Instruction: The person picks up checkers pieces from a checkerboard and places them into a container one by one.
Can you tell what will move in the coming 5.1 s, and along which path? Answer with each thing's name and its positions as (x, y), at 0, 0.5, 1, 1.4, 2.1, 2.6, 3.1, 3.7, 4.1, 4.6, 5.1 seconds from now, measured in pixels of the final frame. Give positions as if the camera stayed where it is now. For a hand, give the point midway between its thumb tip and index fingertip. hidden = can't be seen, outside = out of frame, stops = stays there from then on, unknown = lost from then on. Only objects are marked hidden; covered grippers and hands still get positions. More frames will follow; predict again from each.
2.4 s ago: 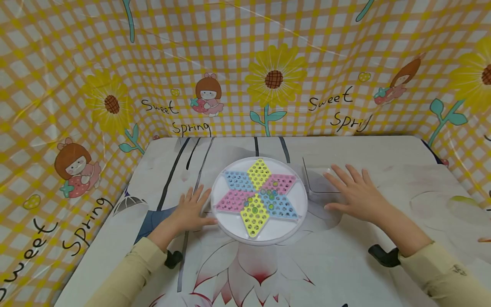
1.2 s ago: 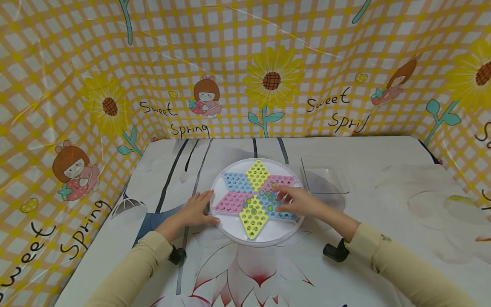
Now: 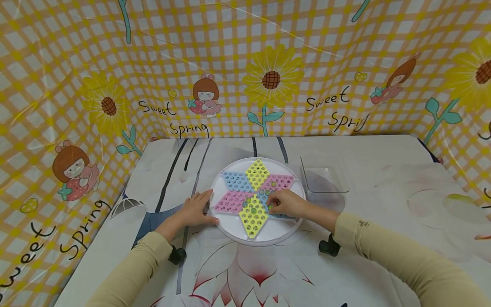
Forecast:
yellow glass marble: (270, 207) (273, 205) (277, 191) (287, 178) (308, 164) (321, 158) (333, 156) (341, 160) (340, 163) (308, 180) (308, 180)
right hand: (281, 209) (283, 205) (288, 192) (297, 180) (317, 165) (329, 160) (341, 156) (348, 159) (349, 162) (341, 160) (325, 161)

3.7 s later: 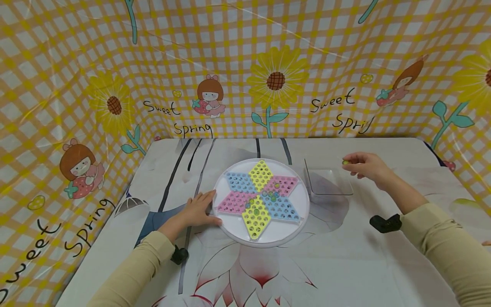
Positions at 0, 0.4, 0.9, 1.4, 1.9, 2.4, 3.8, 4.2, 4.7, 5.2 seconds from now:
yellow glass marble: (345, 162) (344, 165) (312, 182) stops
right hand: (353, 162) (353, 165) (346, 162) (329, 163) (310, 173) (298, 185) (286, 200) (286, 200) (285, 203) (285, 206)

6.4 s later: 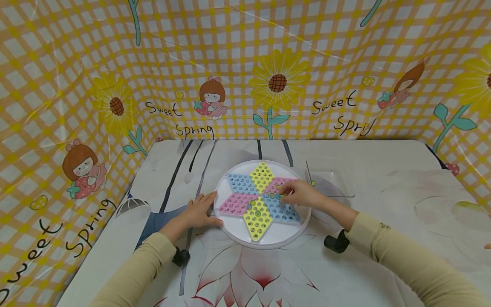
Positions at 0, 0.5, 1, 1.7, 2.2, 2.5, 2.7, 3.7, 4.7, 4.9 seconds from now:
green glass marble: (281, 197) (289, 188) (298, 182) (312, 172) (325, 170) (331, 170) (336, 171) hidden hidden hidden
right hand: (293, 197) (299, 188) (308, 181) (321, 173) (333, 170) (339, 170) (343, 170) (344, 170) (302, 181) (292, 185)

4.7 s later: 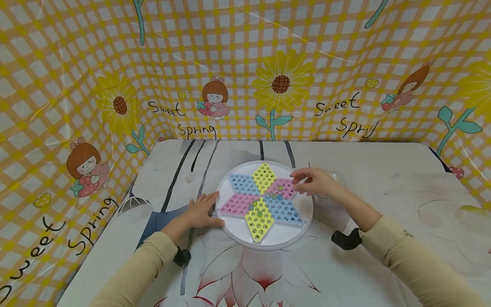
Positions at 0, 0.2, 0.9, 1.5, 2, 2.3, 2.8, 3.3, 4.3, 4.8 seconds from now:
green glass marble: (260, 214) (260, 214) (260, 214) (260, 214) (259, 214) (260, 213) (260, 213) (266, 207) (282, 188) (297, 178)
right hand: (304, 182) (295, 186) (273, 205) (271, 214) (271, 215) (271, 216) (273, 215) (278, 209) (294, 191) (307, 182)

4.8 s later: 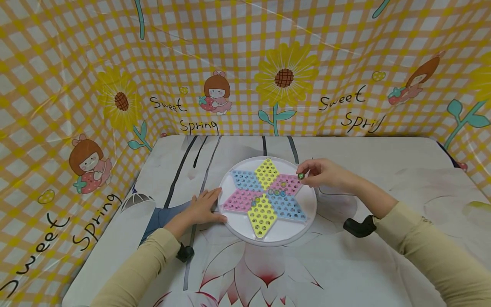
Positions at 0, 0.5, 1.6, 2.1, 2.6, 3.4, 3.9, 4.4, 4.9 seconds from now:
green glass marble: (301, 177) (318, 169) (341, 165) (333, 180) (333, 180) hidden hidden hidden hidden
right hand: (311, 179) (327, 172) (349, 167) (354, 168) (349, 164) (322, 174) (310, 180) (302, 185) (297, 191)

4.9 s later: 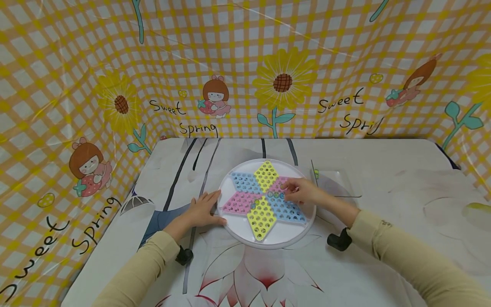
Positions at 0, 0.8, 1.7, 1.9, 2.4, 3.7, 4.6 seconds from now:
blue glass marble: (282, 196) (282, 197) (285, 196) (286, 195) (287, 192) (295, 179) (311, 168)
right hand: (296, 193) (294, 199) (296, 197) (297, 196) (298, 193) (307, 181) (321, 170)

